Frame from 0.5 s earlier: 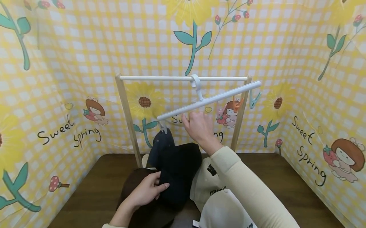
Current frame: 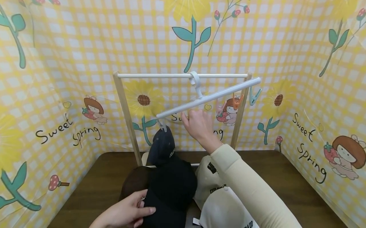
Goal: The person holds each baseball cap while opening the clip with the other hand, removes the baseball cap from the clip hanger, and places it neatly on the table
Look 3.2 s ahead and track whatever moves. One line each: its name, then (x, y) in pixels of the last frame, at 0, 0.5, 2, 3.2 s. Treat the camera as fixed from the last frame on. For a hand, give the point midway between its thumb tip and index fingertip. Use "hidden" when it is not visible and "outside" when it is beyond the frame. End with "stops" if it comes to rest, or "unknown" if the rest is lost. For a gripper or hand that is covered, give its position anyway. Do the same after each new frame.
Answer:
black baseball cap: (170, 191) (162, 212) stops
navy baseball cap: (162, 147) (162, 147) (168, 156) (166, 159)
pale blue clip hanger: (201, 101) (201, 101) (206, 102) (213, 104)
left hand: (152, 203) (130, 223) (155, 157) (155, 162)
right hand: (182, 118) (182, 118) (182, 120) (162, 119)

